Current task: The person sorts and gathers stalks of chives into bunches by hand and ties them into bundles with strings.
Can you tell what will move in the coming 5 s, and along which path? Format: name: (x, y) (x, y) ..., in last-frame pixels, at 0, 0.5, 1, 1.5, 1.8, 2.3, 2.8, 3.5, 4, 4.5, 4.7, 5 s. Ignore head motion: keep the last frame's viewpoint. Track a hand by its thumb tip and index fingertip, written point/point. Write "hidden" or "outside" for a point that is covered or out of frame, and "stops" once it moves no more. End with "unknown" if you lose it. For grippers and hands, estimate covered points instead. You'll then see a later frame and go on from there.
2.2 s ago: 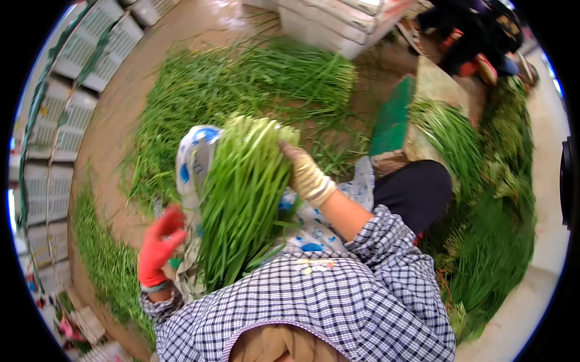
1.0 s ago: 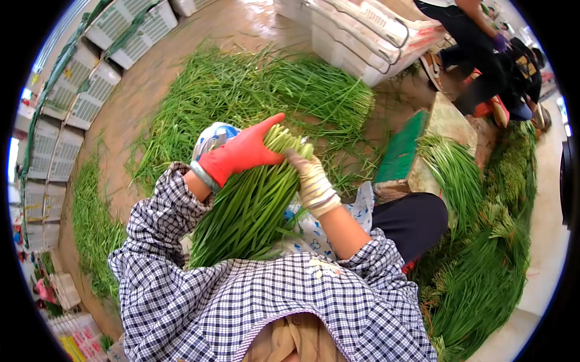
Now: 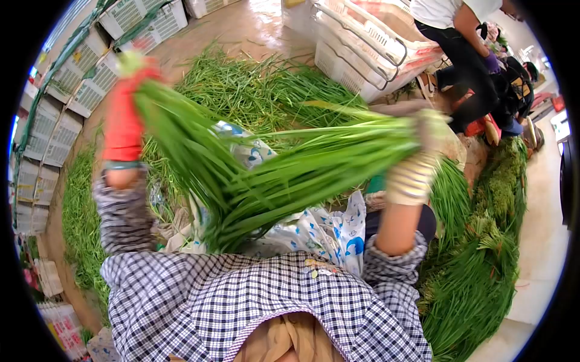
bunch of green chives: (340, 158) (374, 107) (398, 107) (291, 96) (282, 98) (265, 103) (270, 105) (280, 91) (326, 84) (320, 113) (319, 118) (316, 118)
bunch of green chives: (186, 145) (138, 181) (296, 225) stops
left hand: (143, 74)/(153, 67) (151, 156)/(158, 97) (328, 235)/(346, 191) (306, 102)/(322, 91) (307, 114)/(314, 101) (280, 105)/(288, 92) (288, 108)/(292, 93) (298, 117)/(316, 96) (331, 116)/(340, 119) (329, 147)/(334, 149) (330, 152)/(334, 153) (329, 150)/(333, 148)
right hand: (423, 117)/(413, 107) (432, 64)/(440, 58) (463, 84)/(470, 77) (353, 147)/(360, 137) (327, 135)/(328, 127) (373, 182)/(373, 168) (376, 168)/(371, 155) (306, 147)/(323, 127) (331, 132)/(345, 124) (333, 155)/(340, 158) (342, 119)/(345, 116) (332, 113)/(337, 112)

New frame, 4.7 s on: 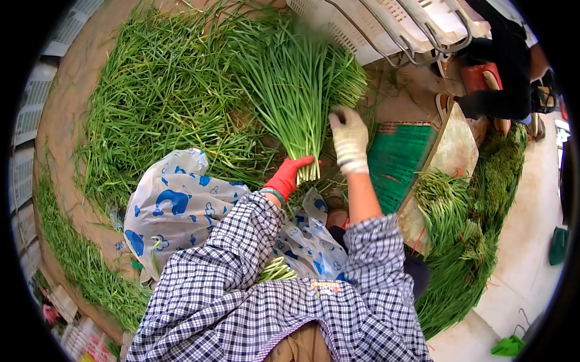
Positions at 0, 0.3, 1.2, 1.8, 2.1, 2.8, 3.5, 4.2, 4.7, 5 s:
bunch of green chives: (295, 104) (290, 106) (286, 87) (294, 106) (295, 105) (275, 108) (285, 107) (286, 108) (289, 108) (285, 106)
left hand: (310, 158)/(315, 154) (308, 158)/(313, 149) (304, 161)/(316, 156) (311, 155)/(316, 148) (313, 155)/(317, 149) (302, 158)/(306, 157) (307, 155)/(314, 153) (301, 150)/(311, 151) (306, 150)/(317, 152) (300, 150)/(309, 148)
right hand: (329, 117)/(334, 109) (313, 96)/(321, 92) (266, 123)/(283, 96) (322, 152)/(334, 145) (306, 159)/(316, 151) (410, 41)/(408, 36) (315, 162)/(324, 138) (309, 141)/(316, 144) (318, 194)/(325, 177) (299, 161)/(306, 155)

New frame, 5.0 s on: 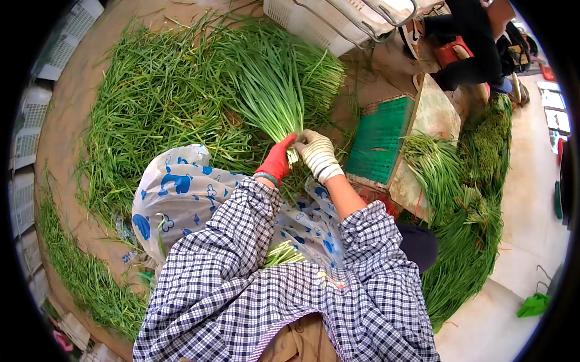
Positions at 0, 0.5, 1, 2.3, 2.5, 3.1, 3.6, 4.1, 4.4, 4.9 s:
bunch of green chives: (274, 98) (277, 99) (279, 102) (535, 222) (532, 265) (455, 180) (454, 182) (453, 184) (447, 184) (447, 184)
left hand: (293, 137)/(300, 135) (300, 144)/(300, 134) (297, 133)/(308, 135) (501, 243)/(501, 218) (539, 281)/(530, 264) (456, 156)/(441, 132) (459, 155)/(434, 142) (422, 186)/(439, 147) stops
right hand: (292, 146)/(299, 141) (298, 152)/(308, 138) (317, 221)/(314, 213) (541, 221)/(552, 201) (546, 250)/(556, 250) (439, 180)/(448, 164) (440, 175)/(453, 161) (424, 179)/(447, 166) (440, 187)/(451, 184) (453, 181)/(449, 179)

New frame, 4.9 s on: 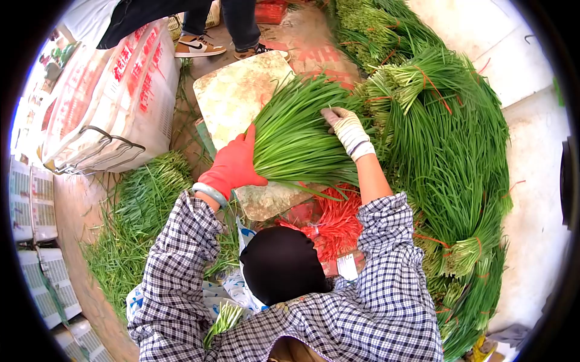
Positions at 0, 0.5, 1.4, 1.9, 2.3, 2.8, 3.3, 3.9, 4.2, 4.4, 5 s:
bunch of green chives: (304, 136) (301, 137) (297, 136) (295, 132) (303, 138) (301, 130) (300, 132) (298, 132) (291, 129) (289, 132) (290, 141)
red tie string: (300, 182) (300, 182) (300, 182) (300, 182) (300, 182) (300, 182) (284, 184) (283, 187) (272, 168) (273, 159) (276, 154)
left hand: (263, 183)/(249, 125) (263, 182)/(250, 125) (264, 183)/(251, 126) (263, 179)/(250, 126) (263, 176)/(251, 126) (263, 172)/(250, 125) (263, 174)/(249, 127) (264, 174)/(250, 127) (262, 175)/(246, 133) (260, 174)/(246, 137) (253, 132)/(246, 111)
right hand: (322, 114)/(323, 114) (348, 108)/(339, 113) (320, 120)/(323, 113) (338, 100)/(341, 102) (313, 230)/(306, 217) (303, 182)/(307, 168) (296, 198)/(308, 191) (298, 200)/(295, 195) (285, 143)/(281, 139) (282, 131)/(283, 129) (259, 125)/(266, 121)

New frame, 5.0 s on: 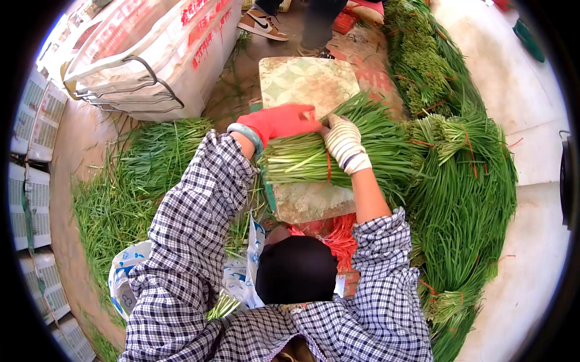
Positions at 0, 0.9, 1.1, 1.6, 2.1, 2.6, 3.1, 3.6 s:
red tie string: (328, 163) (328, 166) (328, 167) (329, 169) (329, 169) (329, 173) (329, 173) (332, 178)
left hand: (316, 134)/(310, 109) (313, 121)/(311, 124) (316, 121)/(314, 126) (317, 123)/(316, 111) (320, 130)/(311, 112) (309, 119)/(307, 110) (316, 128)/(314, 132) (335, 169)/(314, 130)
right hand: (319, 128)/(326, 127) (319, 134)/(325, 134) (316, 134)/(322, 132) (319, 134)/(324, 133) (319, 137)/(323, 136) (319, 138)/(322, 137) (318, 138)/(323, 137) (328, 137)/(327, 139)

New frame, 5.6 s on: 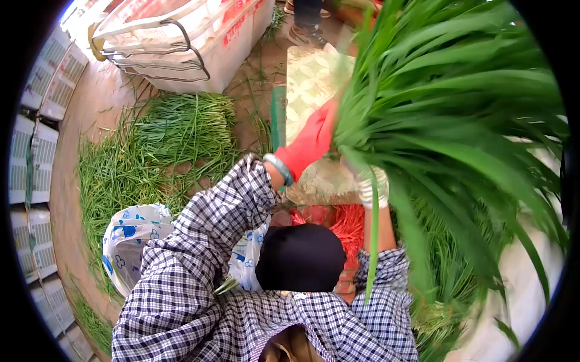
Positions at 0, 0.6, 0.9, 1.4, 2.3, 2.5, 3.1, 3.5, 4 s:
bunch of green chives: (417, 118) (364, 144) (360, 148) (364, 148) (371, 152) (371, 157) (488, 306) (515, 285) (462, 295)
bunch of green chives: (226, 286) (226, 286) (226, 286) (226, 286) (226, 286) (226, 286) (226, 286) (226, 286) (210, 303)
red tie string: hidden hidden hidden (332, 161) (340, 152) (352, 159) (494, 330) (516, 285) (457, 317)
left hand: (342, 104)/(352, 82) (358, 136)/(354, 113) (354, 138)/(351, 106) (327, 144)/(334, 116) (321, 151)/(308, 116) (338, 150)/(318, 135) (344, 106)/(335, 73) (168, 258)/(178, 217) (217, 328)/(208, 282)
right hand: (352, 144)/(360, 129) (310, 184)/(307, 176) (334, 146)/(333, 137) (321, 174)/(319, 180) (335, 175)/(329, 165) (341, 156)/(335, 150) (483, 308)/(476, 269) (514, 291)/(509, 279) (447, 268)/(457, 264)

